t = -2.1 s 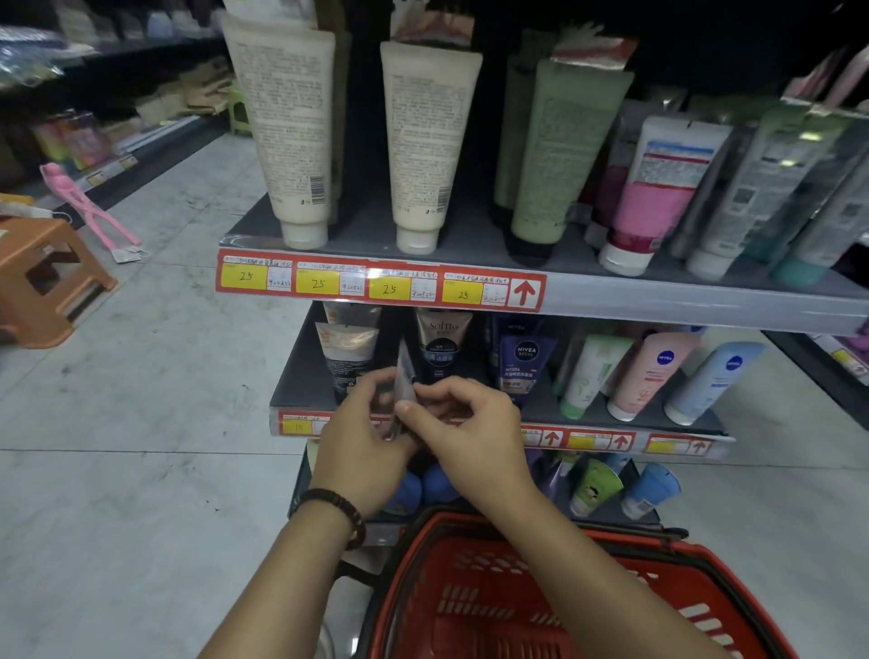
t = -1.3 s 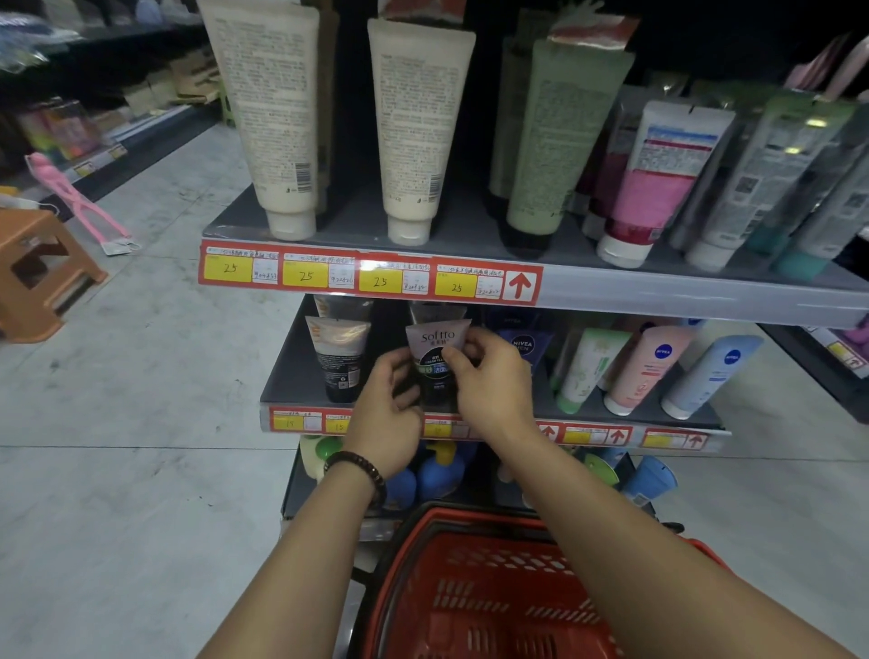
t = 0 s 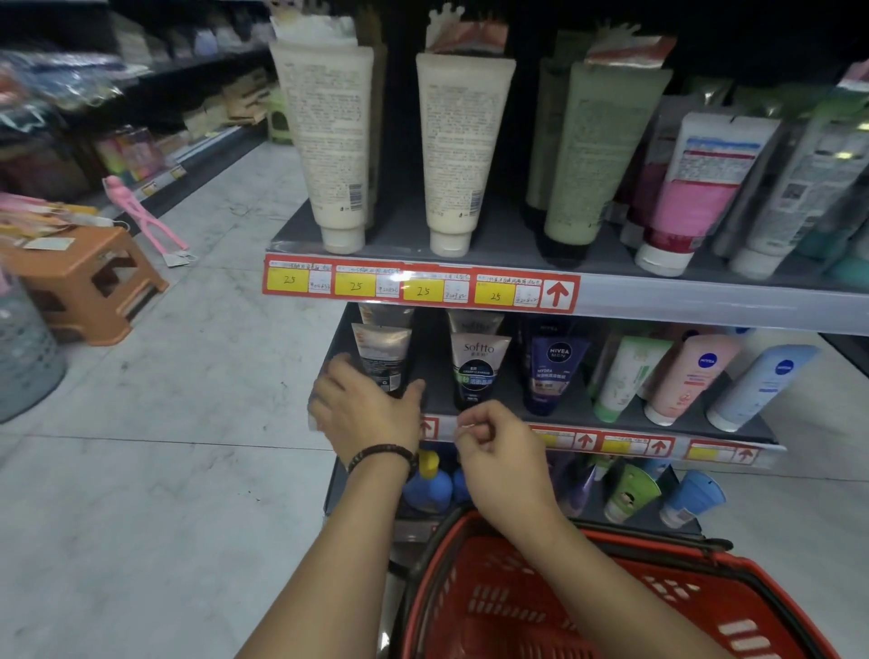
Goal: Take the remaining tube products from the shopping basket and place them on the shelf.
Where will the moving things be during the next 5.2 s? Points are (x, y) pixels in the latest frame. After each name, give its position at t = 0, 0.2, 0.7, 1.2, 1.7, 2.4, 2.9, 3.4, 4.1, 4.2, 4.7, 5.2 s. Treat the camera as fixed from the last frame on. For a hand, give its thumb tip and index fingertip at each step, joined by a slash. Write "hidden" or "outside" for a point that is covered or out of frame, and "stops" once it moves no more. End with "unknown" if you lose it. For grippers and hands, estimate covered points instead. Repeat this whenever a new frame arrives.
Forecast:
silver and black tube with gold label: (383, 357) (383, 357) (366, 356) (264, 381) (245, 378) (244, 373) (247, 371) (269, 372) (349, 379) (352, 371) (378, 359) (378, 362)
silver and black tube with gold label: (387, 317) (387, 317) (387, 317) (388, 335) (391, 333) (387, 339) (389, 338) (388, 337) (383, 323) stops
left hand: (421, 384)/(348, 367) (429, 380)/(356, 365) (389, 374)/(343, 360) (297, 407)/(250, 398) (280, 404)/(234, 398) (289, 386)/(241, 393) (290, 386)/(240, 388) (309, 386)/(264, 387) (339, 398)/(328, 361) (332, 397)/(340, 360) (354, 377)/(358, 347) (355, 399)/(375, 346)
right hand: (467, 430)/(460, 428) (461, 434)/(455, 434) (444, 407)/(434, 397) (372, 355)/(411, 334) (376, 350)/(409, 337) (379, 367)/(402, 351) (367, 365)/(405, 346) (367, 362)/(414, 344) (372, 379)/(344, 385) (373, 375)/(355, 373) (390, 370)/(398, 349) (389, 373)/(398, 358)

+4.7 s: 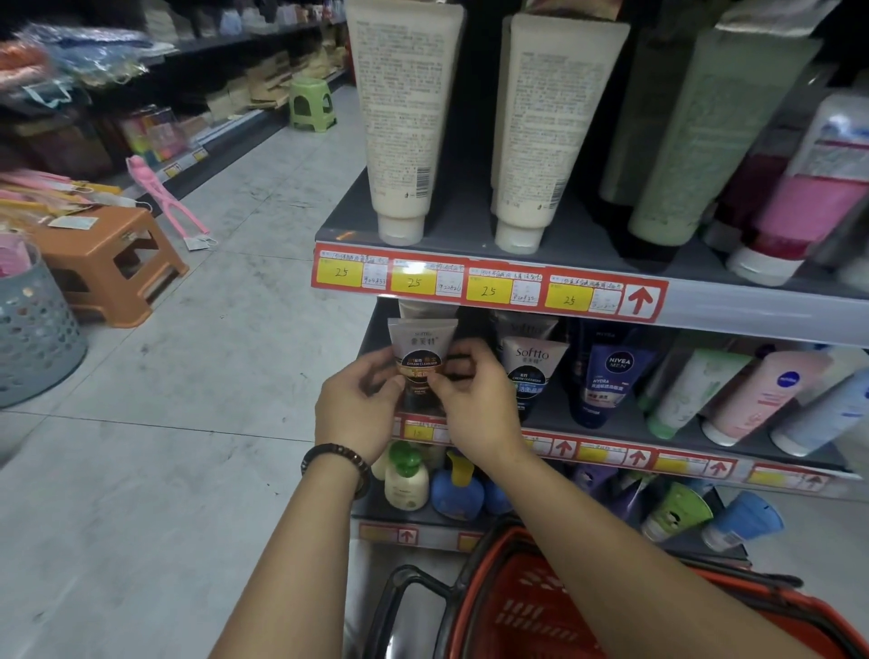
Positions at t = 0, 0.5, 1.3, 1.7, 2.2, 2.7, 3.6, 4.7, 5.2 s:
left hand: (396, 378)/(400, 345) (397, 402)/(420, 346) (570, 425)/(571, 435) outside outside outside outside outside outside
right hand: (432, 371)/(443, 349) (431, 374)/(441, 359) (638, 381)/(642, 392) outside outside outside outside outside outside

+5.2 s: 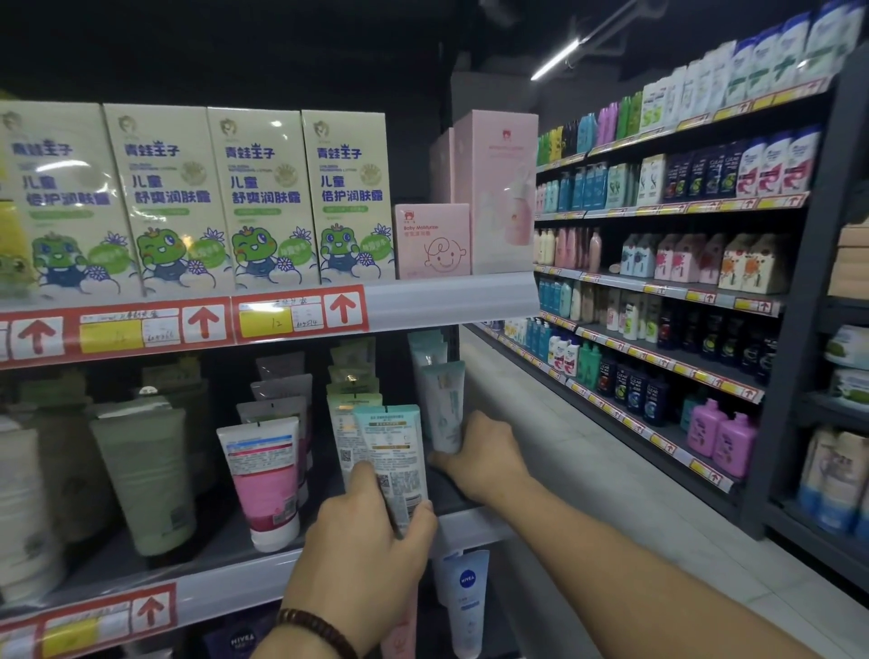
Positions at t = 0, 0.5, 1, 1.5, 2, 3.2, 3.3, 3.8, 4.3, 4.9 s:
teal and white tube: (395, 465) (433, 431) (448, 428) (450, 438) (457, 435) stops
white tube with light green top: (348, 431) (348, 431) (348, 431) (348, 431) (348, 431) (360, 437) (359, 434) (232, 519) (206, 556) (186, 542)
white tube with light green top: (353, 387) (353, 387) (353, 387) (353, 387) (353, 387) (353, 387) (353, 387) (353, 387) (354, 434) (349, 436)
left hand: (430, 497)/(395, 485) (457, 463)/(439, 461) (451, 450)/(441, 431) (437, 449)/(438, 428) (448, 448)/(443, 422) (382, 468)/(341, 463) (379, 464)/(341, 460) (259, 568)/(228, 529) (231, 605)/(201, 558) (210, 589)/(179, 553)
right hand: (429, 454)/(464, 434) (454, 412)/(423, 443) (458, 421)/(454, 422) (467, 433)/(465, 423) (471, 431)/(473, 423) (407, 453)/(405, 432) (412, 451)/(404, 430) (365, 443)/(391, 412) (357, 452)/(383, 435) (349, 459)/(383, 442)

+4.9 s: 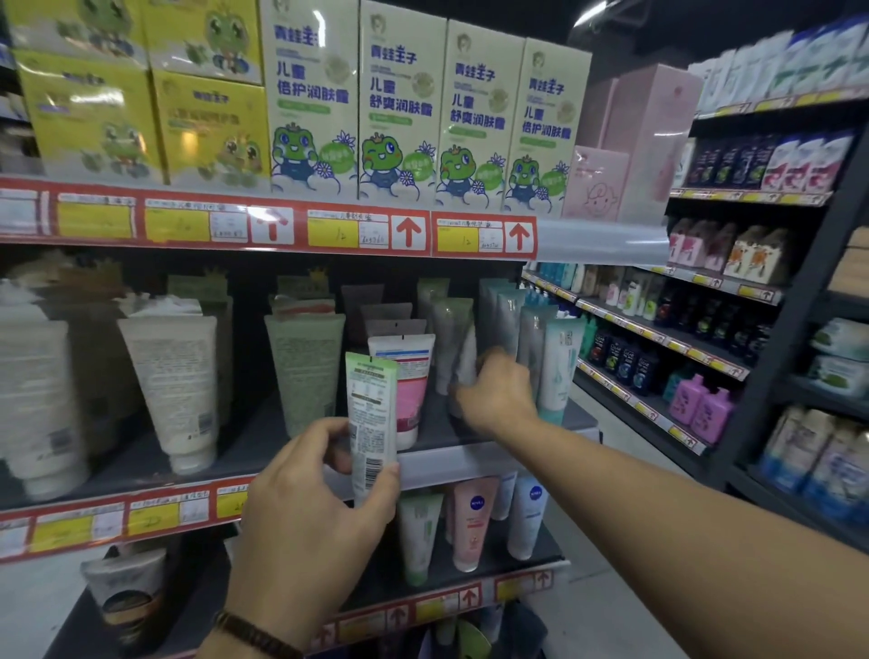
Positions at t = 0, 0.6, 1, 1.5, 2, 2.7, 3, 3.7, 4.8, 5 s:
white tube with light green top: (372, 425) (375, 429) (379, 426) (426, 441) (488, 359) (478, 375) stops
white tube with light green top: (462, 359) (465, 355) (464, 356) (454, 343) stops
pink and white Softto tube: (409, 387) (409, 387) (409, 387) (409, 387) (409, 387) (409, 387) (409, 387) (400, 386) (310, 446) (313, 445)
pink and white Softto tube: (395, 327) (395, 327) (395, 327) (395, 327) (395, 327) (395, 327) (395, 327) (395, 327) (396, 365) (396, 367)
left hand: (396, 465)/(367, 434) (394, 462)/(371, 424) (392, 455)/(376, 414) (413, 464)/(418, 402) (404, 481)/(406, 443) (399, 480)/(401, 445) (398, 483)/(399, 447) (400, 425)/(362, 373) (319, 468)/(293, 446) (326, 468)/(305, 447)
right hand: (454, 380)/(480, 370) (448, 385)/(480, 375) (442, 385)/(484, 370) (407, 462)/(413, 434) (459, 361)/(490, 363) (450, 380)/(492, 380) (447, 386)/(490, 376) (425, 397)/(431, 378) (400, 392)/(421, 371) (390, 397)/(409, 374)

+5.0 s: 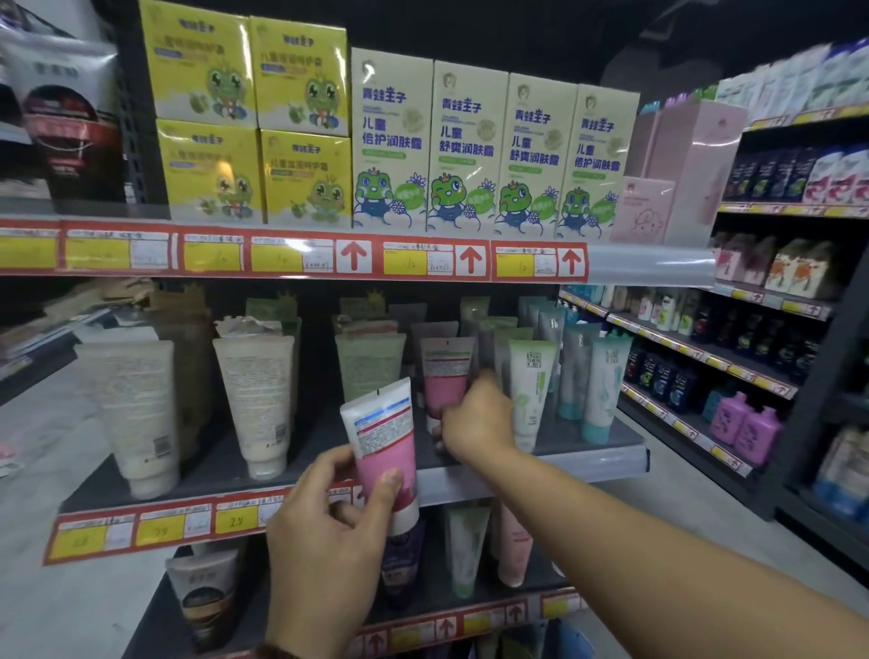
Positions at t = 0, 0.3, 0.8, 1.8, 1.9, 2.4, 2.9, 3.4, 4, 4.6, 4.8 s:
pink and white Softto tube: (384, 454) (378, 453) (372, 453) (373, 457) (373, 456) (373, 457) (404, 462) (420, 458) (457, 390) (454, 404) (454, 405)
left hand: (394, 476)/(375, 457) (383, 472)/(358, 450) (376, 472)/(354, 454) (380, 475)/(359, 457) (380, 475)/(359, 455) (382, 474)/(358, 455) (405, 477)/(394, 447) (441, 497)/(413, 445) (394, 487)/(392, 470) (369, 479)/(366, 467) (369, 479)/(365, 465)
right hand: (440, 411)/(457, 389) (434, 404)/(460, 393) (430, 400)/(463, 390) (430, 417)/(459, 395) (427, 415)/(462, 394) (420, 415)/(461, 393) (416, 452)/(411, 434) (418, 466)/(446, 444) (422, 395)/(483, 374) (412, 406)/(483, 389) (408, 405)/(480, 392)

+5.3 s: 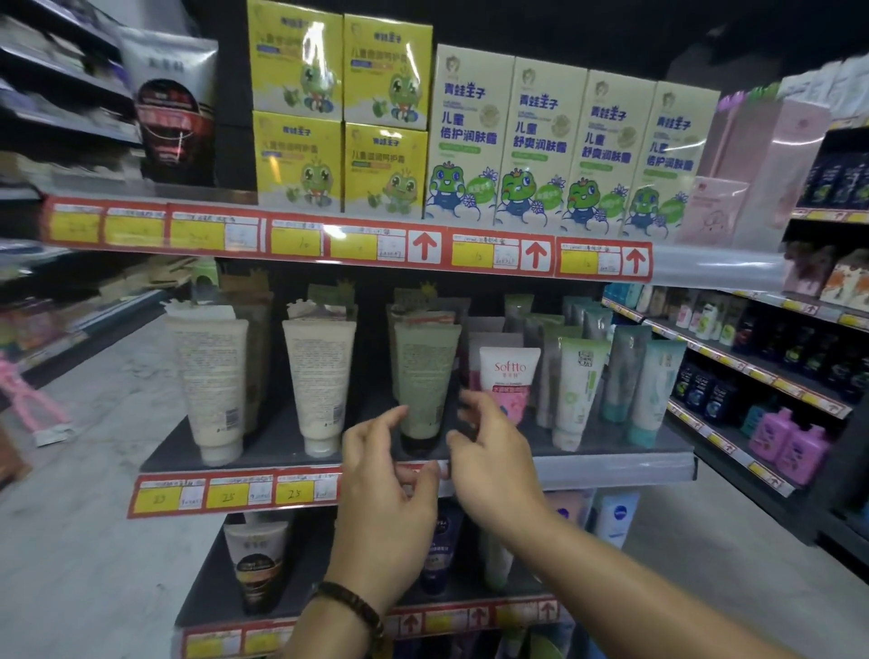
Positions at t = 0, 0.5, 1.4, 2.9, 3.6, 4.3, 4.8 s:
left hand: (430, 457)/(409, 400) (414, 461)/(400, 397) (419, 467)/(394, 394) (320, 454)/(285, 400) (326, 463)/(302, 402) (333, 473)/(307, 402) (340, 469)/(310, 396)
right hand: (454, 431)/(458, 388) (429, 438)/(435, 393) (421, 436)/(417, 391) (330, 433)/(363, 367) (308, 429)/(334, 401) (303, 436)/(326, 398) (320, 451)/(327, 398)

